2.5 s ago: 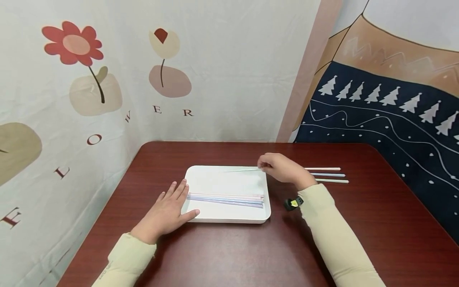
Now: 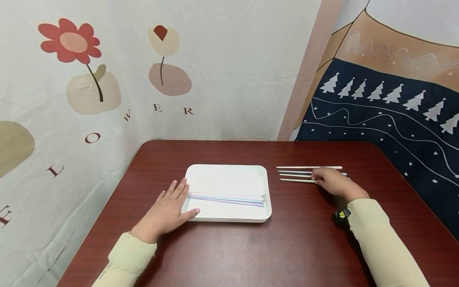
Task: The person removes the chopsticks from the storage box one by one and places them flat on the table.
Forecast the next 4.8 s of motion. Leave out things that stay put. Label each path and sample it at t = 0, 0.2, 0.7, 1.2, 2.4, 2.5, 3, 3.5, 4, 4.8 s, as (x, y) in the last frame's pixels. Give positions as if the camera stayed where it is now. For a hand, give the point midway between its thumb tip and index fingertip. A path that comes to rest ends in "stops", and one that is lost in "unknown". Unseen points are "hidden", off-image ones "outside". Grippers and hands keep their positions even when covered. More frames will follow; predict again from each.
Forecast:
right hand: (309, 182) (309, 183) (309, 183) (308, 184) (251, 171) (245, 173) (225, 184) (221, 192) stops

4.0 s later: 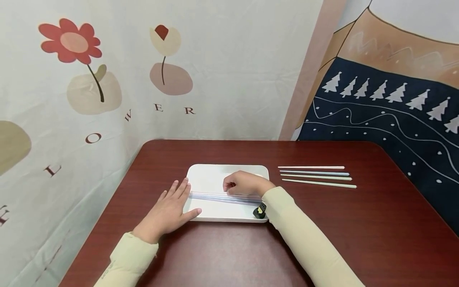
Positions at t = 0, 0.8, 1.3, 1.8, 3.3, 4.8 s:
pink chopstick: (228, 193) (228, 190) (227, 188) (228, 183) (297, 176) (323, 189)
right hand: (222, 193) (222, 192) (222, 187) (222, 183) (290, 177) (316, 190)

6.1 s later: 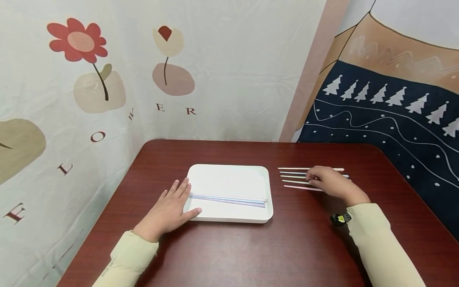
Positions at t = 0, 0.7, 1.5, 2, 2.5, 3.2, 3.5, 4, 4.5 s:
cream chopstick: (229, 196) (229, 196) (229, 196) (229, 196) (229, 196) (228, 191) (228, 188) (232, 181) (260, 176)
right hand: (303, 182) (259, 174) (228, 184) (222, 192) (222, 194) (223, 192) (223, 188) (226, 181) (252, 176)

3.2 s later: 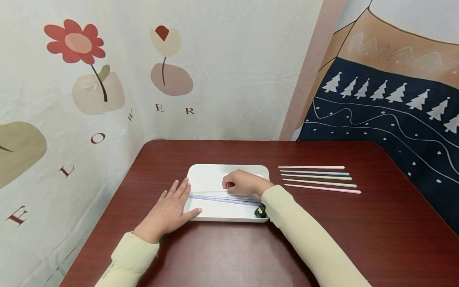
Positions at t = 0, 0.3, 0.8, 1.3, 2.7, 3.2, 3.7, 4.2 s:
cream chopstick: (227, 191) (228, 188) (232, 181) (259, 175) (324, 192) stops
right hand: (222, 192) (222, 187) (226, 181) (252, 175) (319, 193) stops

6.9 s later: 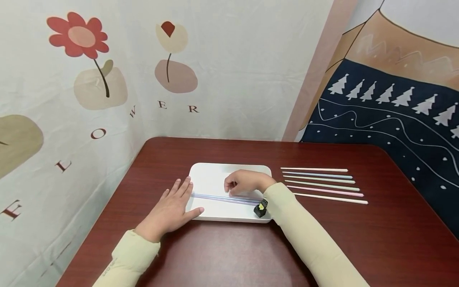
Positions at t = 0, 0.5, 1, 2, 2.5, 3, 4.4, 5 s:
pink chopstick: (230, 197) (230, 197) (229, 188) (234, 175) (252, 177) (281, 183) (329, 205) (330, 205)
right hand: (224, 194) (223, 194) (222, 190) (228, 176) (246, 178) (275, 184) (320, 205) (320, 205)

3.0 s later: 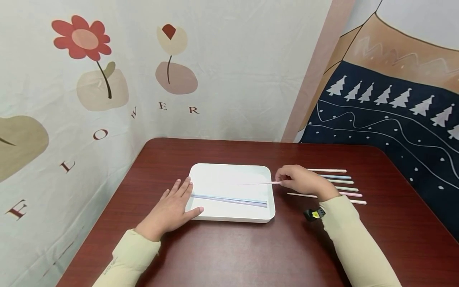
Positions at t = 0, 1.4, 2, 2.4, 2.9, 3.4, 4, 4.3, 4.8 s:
pink chopstick: (280, 183) (327, 204) stops
right hand: (274, 184) (319, 204) (319, 204) (316, 204) (309, 197) (270, 185) (231, 186) (225, 195) (224, 197)

